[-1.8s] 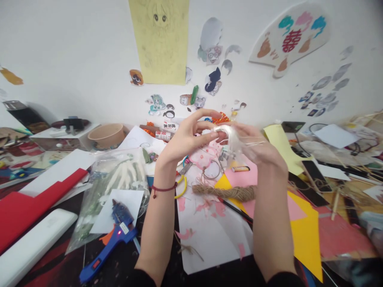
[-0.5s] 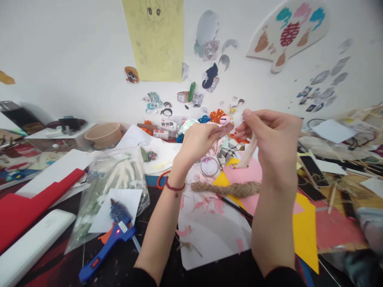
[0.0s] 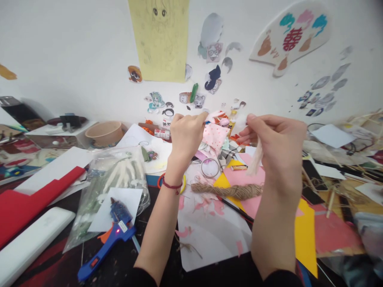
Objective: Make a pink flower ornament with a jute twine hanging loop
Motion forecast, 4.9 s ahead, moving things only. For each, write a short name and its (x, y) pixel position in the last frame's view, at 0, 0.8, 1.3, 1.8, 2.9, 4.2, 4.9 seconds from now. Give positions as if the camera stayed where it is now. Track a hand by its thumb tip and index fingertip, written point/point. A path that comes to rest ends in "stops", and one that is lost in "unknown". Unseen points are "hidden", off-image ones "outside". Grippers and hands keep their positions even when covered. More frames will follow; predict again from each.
pink flower ornament with twine loop and tassel: (212, 117) (209, 109) (204, 105) (202, 105) (221, 115) (201, 114) (202, 114)
left hand: (201, 120)/(207, 118) (193, 110)/(206, 100) (182, 110)/(199, 93) (180, 109)/(196, 94) (198, 114)/(219, 100) (207, 117)/(181, 83) (212, 110)/(187, 84)
right hand: (247, 114)/(244, 125) (208, 138)/(205, 148) (203, 149)/(198, 157) (203, 154)/(197, 162) (213, 131)/(210, 135) (206, 134)/(204, 136) (202, 152)/(200, 145)

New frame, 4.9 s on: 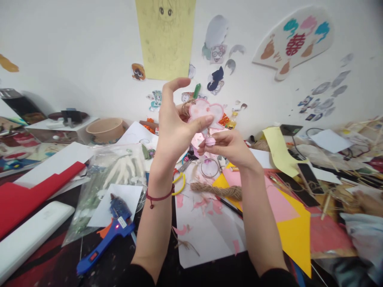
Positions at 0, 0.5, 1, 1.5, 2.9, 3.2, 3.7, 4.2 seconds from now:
pink flower ornament with twine loop and tassel: (206, 114) (198, 112) (200, 106) (193, 104) (196, 108) (197, 108) (203, 111) (203, 112)
left hand: (216, 110)/(193, 84) (209, 109)/(187, 79) (217, 101)/(195, 69) (207, 106)/(182, 66) (214, 125)/(200, 76) (216, 126)/(202, 80) (227, 131)/(213, 82) (224, 121)/(204, 81)
right hand: (205, 151)/(203, 144) (196, 155)/(197, 154) (198, 141)/(208, 124) (194, 139)/(198, 133) (206, 136)/(208, 134) (211, 131)/(214, 133) (211, 135)/(207, 139) (206, 138)/(211, 140)

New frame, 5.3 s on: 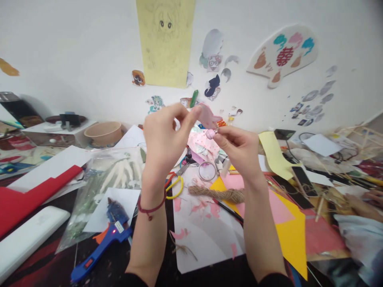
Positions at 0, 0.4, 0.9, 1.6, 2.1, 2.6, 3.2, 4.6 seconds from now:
pink flower ornament with twine loop and tassel: (206, 116) (218, 119) (216, 109) (218, 109) (213, 106) (216, 106) (226, 117) (245, 88)
left hand: (208, 111)/(194, 123) (227, 135)/(221, 139) (228, 122)/(223, 129) (232, 128)/(222, 132) (226, 120)/(220, 127) (225, 122)/(218, 127) (226, 134)/(213, 134) (220, 119)/(218, 118)
right hand: (211, 135)/(212, 137) (219, 137)/(217, 140) (229, 129)/(227, 135) (231, 127)/(229, 133) (232, 129)/(229, 139) (228, 128)/(226, 121) (236, 118)/(231, 125) (255, 82)/(249, 90)

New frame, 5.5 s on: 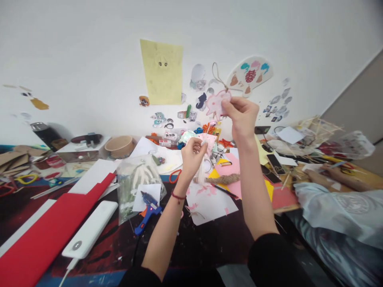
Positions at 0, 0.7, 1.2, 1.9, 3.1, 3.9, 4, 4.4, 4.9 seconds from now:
pink flower ornament with twine loop and tassel: (218, 104) (211, 102) (209, 108) (212, 110) (210, 120) (201, 115) (201, 116) (201, 119) (201, 120)
left hand: (206, 144)/(202, 145) (207, 139)/(201, 138) (196, 130)/(194, 128) (200, 128)/(199, 124) (214, 97)/(213, 101) (205, 89)/(204, 93) unknown
right hand: (221, 101)/(223, 102) (215, 98)/(214, 104) (212, 106)/(212, 107) (214, 108)/(215, 109) (214, 117)/(212, 116) (195, 145)/(194, 141) (195, 146)/(194, 141) (199, 137)/(196, 132) (196, 137)/(194, 133)

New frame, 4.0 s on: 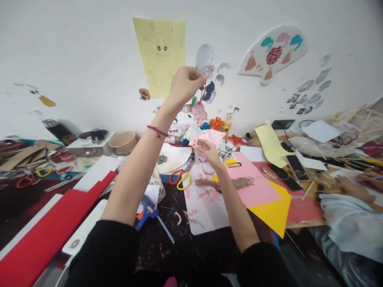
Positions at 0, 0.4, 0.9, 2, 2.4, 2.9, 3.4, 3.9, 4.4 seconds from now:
pink flower ornament with twine loop and tassel: (201, 112) (201, 117) (200, 119) (195, 121) (204, 115) (199, 113) (218, 122) (204, 131) (201, 128)
right hand: (195, 147)/(196, 140) (199, 138)/(198, 130) (195, 138)/(194, 132) (209, 156)/(206, 155) (212, 159)/(208, 157) (208, 161)/(206, 160) (207, 163)/(205, 160) (212, 150)/(192, 147) (204, 125)/(196, 116)

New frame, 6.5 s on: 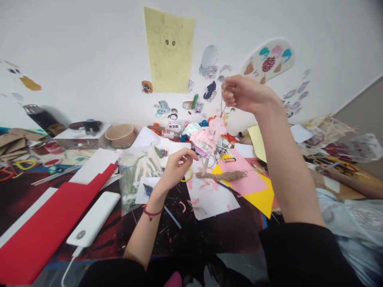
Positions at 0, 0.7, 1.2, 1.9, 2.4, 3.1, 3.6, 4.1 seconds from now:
pink flower ornament with twine loop and tassel: (217, 128) (217, 136) (209, 140) (202, 142) (203, 138) (205, 145) (205, 148) (201, 149)
left hand: (191, 159)/(198, 160) (225, 135)/(219, 126) (206, 128)/(205, 125) (208, 133)/(208, 131) (208, 128)/(209, 127) (211, 138)/(209, 135) (210, 140)/(212, 138) (207, 138)/(206, 136)
right hand: (222, 80)/(227, 88) (222, 85)/(222, 107) (220, 88)/(212, 100) (211, 95)/(208, 103) (217, 90)/(213, 99) (216, 108)/(210, 109) (208, 148)/(211, 129) (202, 143)/(202, 139)

